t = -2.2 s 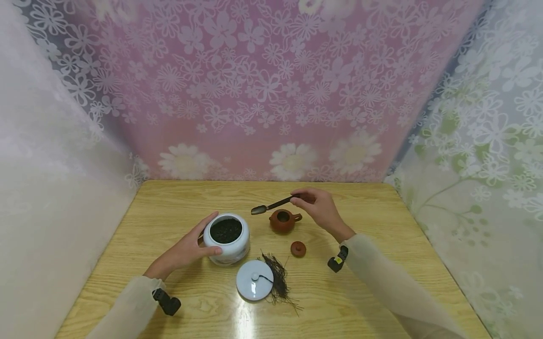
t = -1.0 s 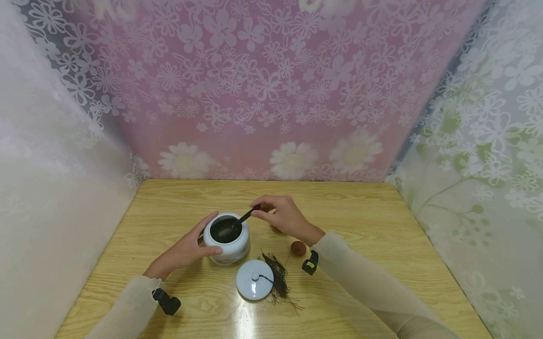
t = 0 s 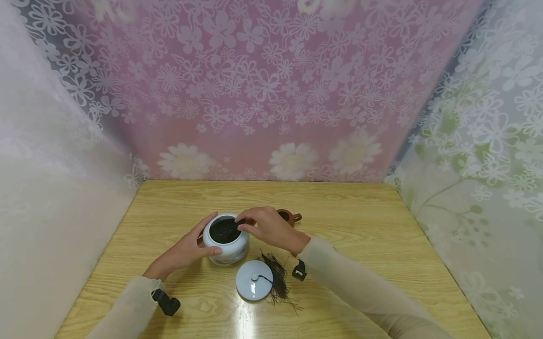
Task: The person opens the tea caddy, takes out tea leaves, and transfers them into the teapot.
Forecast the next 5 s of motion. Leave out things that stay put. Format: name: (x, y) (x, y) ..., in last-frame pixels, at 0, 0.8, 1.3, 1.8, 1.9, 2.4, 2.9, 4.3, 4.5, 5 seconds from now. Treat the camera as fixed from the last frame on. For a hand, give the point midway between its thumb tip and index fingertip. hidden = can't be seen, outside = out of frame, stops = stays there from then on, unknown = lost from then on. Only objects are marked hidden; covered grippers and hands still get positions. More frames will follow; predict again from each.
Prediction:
dark wooden tea scoop: (238, 223) (238, 225) (239, 223) (244, 220) (245, 219) (253, 212) (273, 201) (302, 208) stops
right hand: (243, 225) (244, 227) (248, 223) (261, 214) (263, 213) (275, 204) (297, 196) (321, 202) stops

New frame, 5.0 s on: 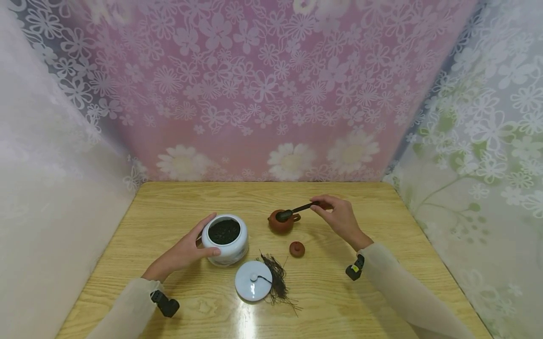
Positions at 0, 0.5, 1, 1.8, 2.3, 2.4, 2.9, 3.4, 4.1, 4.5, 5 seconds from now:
dark wooden tea scoop: (298, 209) (299, 207) (304, 210) (325, 210) (329, 216) (331, 216) (330, 220) (329, 223) (328, 226) stops
right hand: (316, 204) (319, 202) (326, 205) (350, 208) (354, 212) (354, 213) (353, 218) (350, 224) (348, 234) (347, 236) (347, 222)

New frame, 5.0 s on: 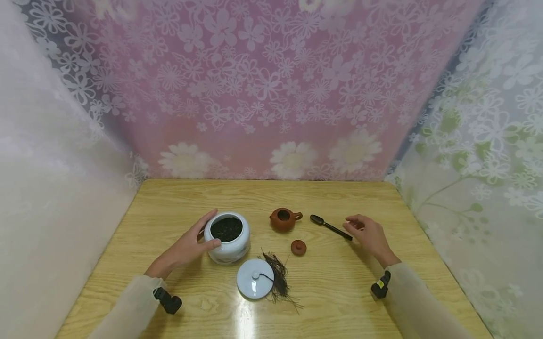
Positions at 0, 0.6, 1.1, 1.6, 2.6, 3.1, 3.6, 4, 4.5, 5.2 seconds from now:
small brown clay teapot lid: (299, 248) (299, 248) (299, 248) (299, 248) (299, 248) (299, 248) (297, 247) (297, 247) (297, 232) (295, 208)
left hand: (224, 223) (229, 205) (244, 194) (265, 185) (286, 196) (286, 207) (285, 213) stops
right hand: (349, 221) (341, 209) (332, 203) (319, 206) (304, 227) (300, 238) (297, 244) (299, 245) (300, 232) (298, 206)

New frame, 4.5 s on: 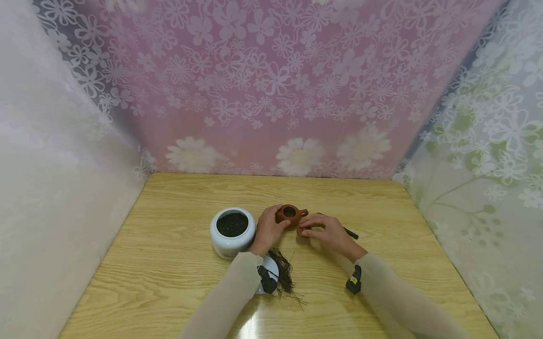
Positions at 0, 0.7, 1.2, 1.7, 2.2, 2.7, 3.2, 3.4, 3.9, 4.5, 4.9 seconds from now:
small brown clay teapot lid: (303, 230) (301, 205) (293, 206) (289, 210) stops
left hand: (291, 212) (292, 212) (292, 211) (292, 212) (291, 212) (294, 207) (297, 193) (292, 189) (261, 196) (238, 214) (235, 222)
right hand: (306, 230) (304, 204) (297, 204) (293, 207) (292, 209) (299, 198) (306, 192) (304, 192) (290, 211) (274, 238) (268, 256)

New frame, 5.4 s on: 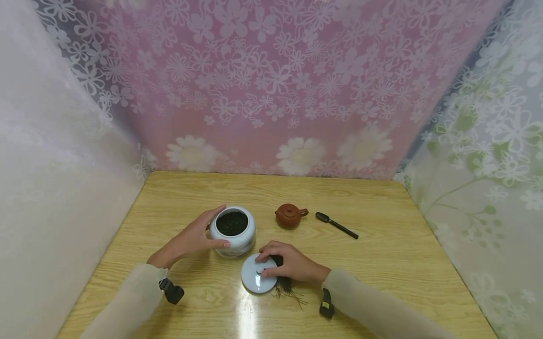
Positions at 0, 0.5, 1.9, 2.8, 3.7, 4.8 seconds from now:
white caddy lid with dark tassel: (259, 273) (258, 273) (261, 224) (235, 217) (228, 220) (229, 220)
right hand: (264, 268) (260, 273) (268, 222) (241, 214) (234, 218) (233, 217)

